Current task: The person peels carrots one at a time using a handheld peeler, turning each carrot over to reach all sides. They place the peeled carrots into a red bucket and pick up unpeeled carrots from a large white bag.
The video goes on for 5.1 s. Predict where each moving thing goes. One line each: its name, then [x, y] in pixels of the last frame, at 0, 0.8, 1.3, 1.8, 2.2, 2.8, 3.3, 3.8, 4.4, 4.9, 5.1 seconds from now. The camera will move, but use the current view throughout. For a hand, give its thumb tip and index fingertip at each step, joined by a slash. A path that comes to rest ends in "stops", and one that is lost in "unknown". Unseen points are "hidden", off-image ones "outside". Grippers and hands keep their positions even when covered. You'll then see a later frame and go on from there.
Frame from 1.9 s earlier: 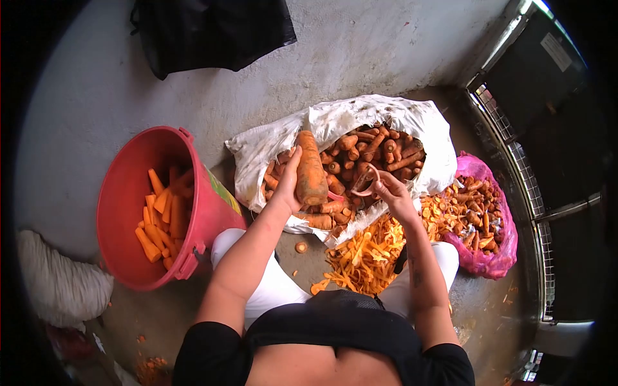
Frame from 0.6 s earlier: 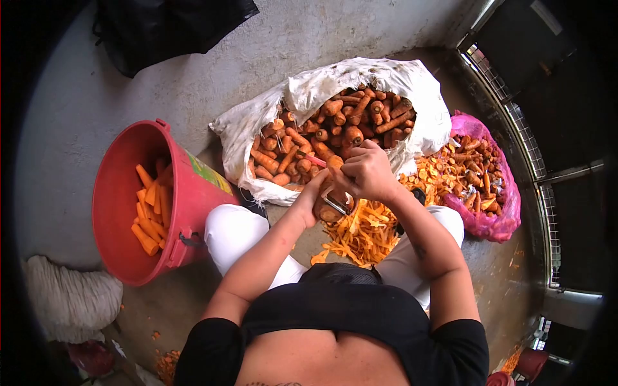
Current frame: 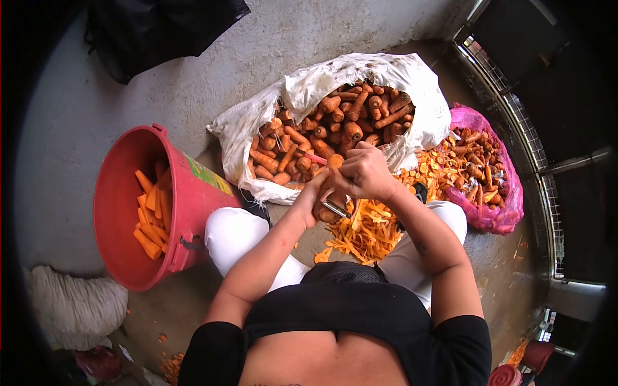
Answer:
large thick carrot: [329, 191] [336, 194] [338, 199] [340, 208] [340, 204] [337, 174] [343, 177] [341, 186] [342, 189] [351, 196] [343, 187]
pale pink Y-shaped peeler: [337, 198] [342, 204] [343, 206] [353, 185] [370, 159] [374, 172] [392, 173] [356, 195] [351, 199] [388, 154] [379, 153]
left hand: [326, 167]/[342, 176] [330, 169]/[345, 179] [332, 173]/[346, 182] [334, 179]/[352, 189] [334, 186]/[349, 200] [350, 184]/[340, 164] [346, 172]/[352, 171] [337, 164]/[351, 175] [341, 168]/[355, 177] [347, 179]/[363, 194] [338, 170]/[352, 181]
right hand: [335, 173]/[353, 181] [339, 174]/[351, 183] [340, 180]/[353, 186] [356, 159]/[363, 168] [372, 139]/[377, 149] [364, 150]/[372, 154] [389, 172]/[403, 173] [355, 169]/[365, 173] [353, 174]/[357, 174] [393, 140]/[397, 145] [384, 136]/[387, 144]

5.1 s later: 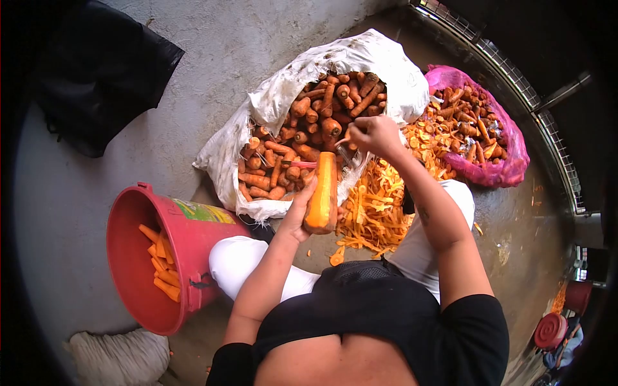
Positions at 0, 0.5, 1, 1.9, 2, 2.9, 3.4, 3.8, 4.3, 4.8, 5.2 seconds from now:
pale pink Y-shaped peeler: [351, 148] [334, 210] [356, 145] [339, 171] [356, 144] [335, 187] [342, 176] [331, 213] [352, 143] [329, 216] [366, 139]
left hand: [312, 178]/[331, 184] [315, 182]/[335, 188] [316, 188]/[340, 195] [312, 185]/[335, 192] [315, 189]/[339, 198] [313, 186]/[334, 193] [308, 182]/[331, 187] [312, 185]/[331, 188] [306, 184]/[329, 188] [309, 187]/[330, 193] [307, 189]/[332, 194]
right hand: [350, 128]/[357, 135] [326, 187]/[332, 185] [358, 129]/[364, 130] [337, 148]/[341, 151] [358, 126]/[363, 129] [332, 167]/[337, 168] [337, 147]/[337, 150] [326, 191]/[333, 189] [356, 127]/[362, 135] [324, 195]/[333, 193] [372, 119]/[377, 125]

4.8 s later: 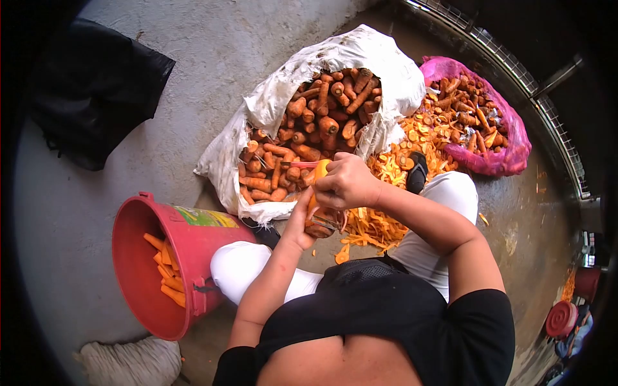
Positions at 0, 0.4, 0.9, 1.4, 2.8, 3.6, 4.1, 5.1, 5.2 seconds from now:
pale pink Y-shaped peeler: [326, 214] [362, 135] [322, 218] [374, 128] [325, 219] [332, 200] [328, 205] [330, 191] [346, 144]
right hand: [320, 193]/[329, 191] [366, 114]/[372, 120] [315, 198]/[324, 194] [378, 106]/[387, 115] [321, 195]/[327, 194] [329, 170]/[336, 172] [323, 182]/[329, 181] [328, 166]/[336, 170] [349, 126]/[355, 130]

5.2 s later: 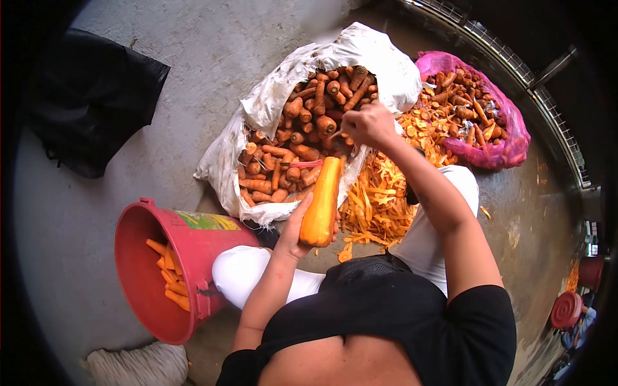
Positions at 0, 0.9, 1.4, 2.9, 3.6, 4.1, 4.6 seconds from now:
pale pink Y-shaped peeler: [343, 142] [337, 156] [332, 198] [355, 124] [334, 222] [346, 157] [341, 155]
left hand: [305, 194]/[331, 196] [307, 194]/[331, 197] [297, 184]/[321, 183] [307, 195]/[336, 199] [312, 188]/[333, 185] [305, 186]/[329, 185] [307, 192]/[334, 192]
right hand: [346, 124]/[352, 127] [339, 135]/[346, 138] [326, 167]/[336, 171] [357, 106]/[365, 111] [330, 191]/[340, 191] [346, 129]/[351, 142] [340, 131]/[345, 135]

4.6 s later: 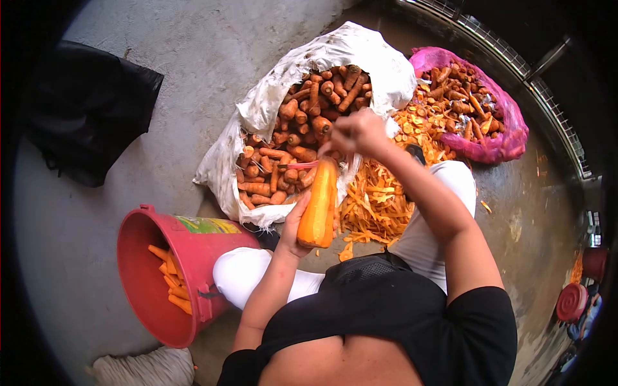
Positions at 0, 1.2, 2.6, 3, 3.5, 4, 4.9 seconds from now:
pale pink Y-shaped peeler: [334, 155] [340, 147] [338, 176] [398, 109] [360, 154] [335, 185] [350, 164]
left hand: [302, 193]/[329, 192] [301, 193]/[328, 195] [308, 198]/[331, 195] [305, 200]/[331, 202] [327, 200]/[313, 179] [340, 214]/[324, 179] [298, 190]/[322, 189]
right hand: [332, 131]/[338, 135] [341, 123]/[346, 132] [333, 145]/[347, 149] [402, 92]/[408, 96] [353, 126]/[364, 142] [327, 162]/[343, 163] [344, 135]/[352, 150]

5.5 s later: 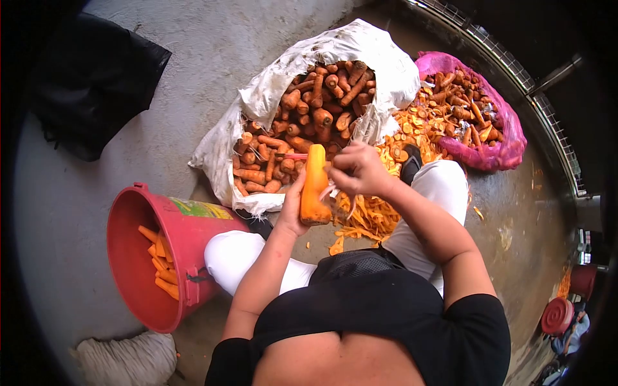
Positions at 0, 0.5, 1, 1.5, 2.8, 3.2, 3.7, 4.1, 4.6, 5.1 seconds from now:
large thick carrot: [315, 185] [314, 182] [313, 191] [310, 188] [254, 180] [253, 177] [274, 166] [321, 161] [317, 175] [308, 180]
pale pink Y-shaped peeler: [337, 198] [328, 198] [353, 120] [351, 147] [293, 154] [298, 148] [330, 145] [372, 123] [382, 133] [379, 191]
knife with pink handle: [291, 155] [291, 155] [291, 155] [291, 155] [291, 155] [297, 147] [321, 154] [355, 132] [367, 138] [363, 183]
left hand: [301, 170]/[322, 170] [301, 169]/[322, 169] [302, 182]/[321, 177] [295, 165]/[313, 171] [238, 168]/[246, 178] [234, 170]/[249, 175] [256, 163]/[265, 158] [236, 179]/[303, 143] [336, 193]/[309, 158] [306, 196]/[296, 172]
right hand: [330, 172]/[342, 175] [323, 170]/[332, 173] [356, 99]/[360, 108] [349, 124]/[356, 138] [298, 155]/[302, 149] [300, 153]/[307, 150] [316, 143]/[337, 139] [362, 120]/[336, 131] [363, 137]/[362, 131] [367, 186]/[358, 191]

